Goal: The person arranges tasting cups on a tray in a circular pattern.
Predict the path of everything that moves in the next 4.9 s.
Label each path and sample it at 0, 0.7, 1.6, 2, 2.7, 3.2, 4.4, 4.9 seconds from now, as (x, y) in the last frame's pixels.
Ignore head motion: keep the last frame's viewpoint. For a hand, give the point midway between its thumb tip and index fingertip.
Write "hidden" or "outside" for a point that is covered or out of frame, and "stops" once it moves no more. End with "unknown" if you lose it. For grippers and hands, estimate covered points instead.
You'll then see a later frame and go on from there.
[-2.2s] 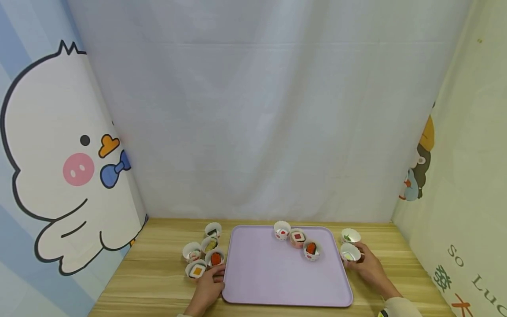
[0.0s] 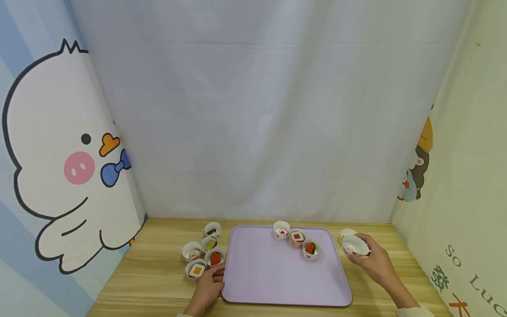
white paper cup with pale green food: (356, 247) (338, 256) (322, 264) (319, 264) (315, 266) (310, 265) stops
right hand: (342, 240) (326, 249) (313, 259) (311, 260) (308, 261) (306, 262) (326, 236) (340, 226)

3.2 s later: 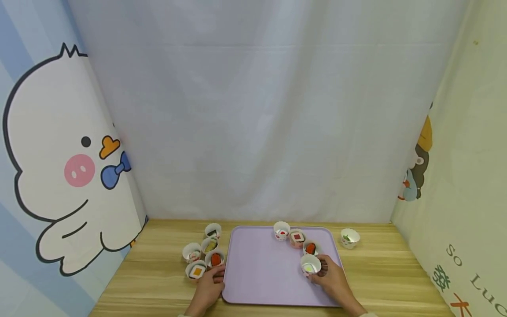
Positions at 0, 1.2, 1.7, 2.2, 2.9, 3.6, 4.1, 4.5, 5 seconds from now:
right hand: (306, 262) (326, 236) (340, 226) (347, 224) (345, 227) (341, 232) (341, 233) (346, 230) (346, 233)

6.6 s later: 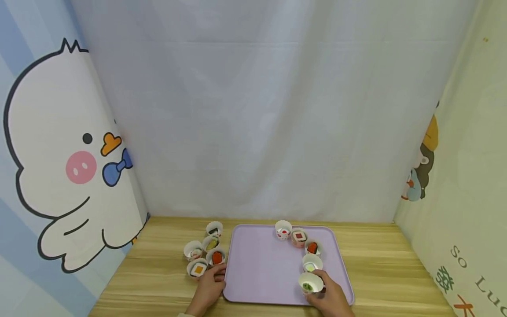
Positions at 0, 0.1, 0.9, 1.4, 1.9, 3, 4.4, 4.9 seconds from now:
white paper cup with dark green garnish: (311, 284) (310, 284) (301, 280) stops
left hand: (225, 268) (225, 268) (225, 268) (225, 268) (225, 268) (225, 267) (201, 257) (198, 260)
right hand: (302, 278) (301, 279) (302, 276) (306, 269) (329, 254) (338, 263) stops

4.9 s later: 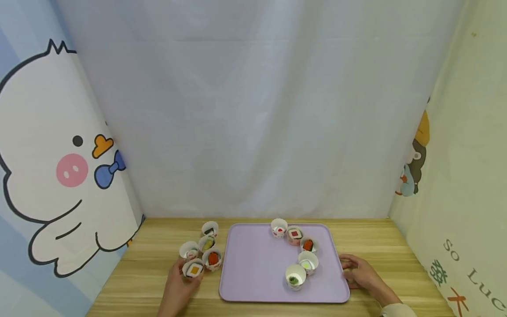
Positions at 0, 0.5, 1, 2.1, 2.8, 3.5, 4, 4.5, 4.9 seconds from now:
paper cup with orange-centered square sushi: (193, 269) (194, 270) (194, 271) (211, 263) (247, 266) (267, 271) (274, 271) stops
left hand: (194, 261) (198, 261) (198, 264) (214, 258) (248, 263) (267, 267) (274, 265) (274, 261) (259, 255)

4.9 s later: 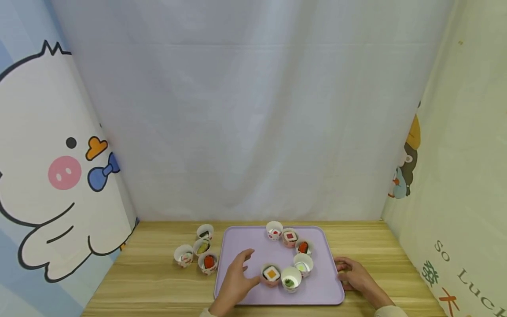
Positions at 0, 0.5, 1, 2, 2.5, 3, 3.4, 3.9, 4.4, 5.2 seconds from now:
white paper cup with pale pink food: (184, 255) (184, 255) (184, 255) (184, 255) (183, 255) (183, 255) (176, 256) (175, 251) (193, 243) (233, 246)
left hand: (254, 257) (230, 249) (211, 249) (183, 248) (185, 249) (187, 249) (181, 249) (180, 242) (197, 236) (235, 239)

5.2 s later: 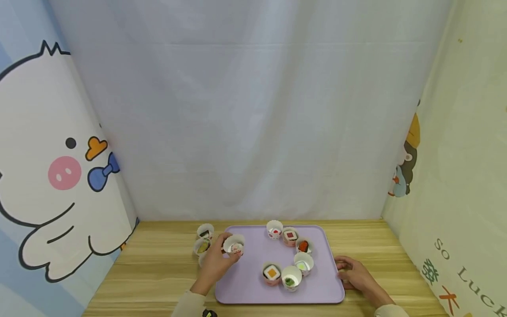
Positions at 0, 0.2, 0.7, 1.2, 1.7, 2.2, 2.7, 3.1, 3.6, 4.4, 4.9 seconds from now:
white paper cup with pale pink food: (233, 246) (241, 249) (250, 258) (255, 264) (253, 266) stops
left hand: (235, 239) (242, 244) (249, 251) (253, 257) (252, 259) (254, 259) (253, 259) (246, 252) (230, 242) (201, 250) (203, 257)

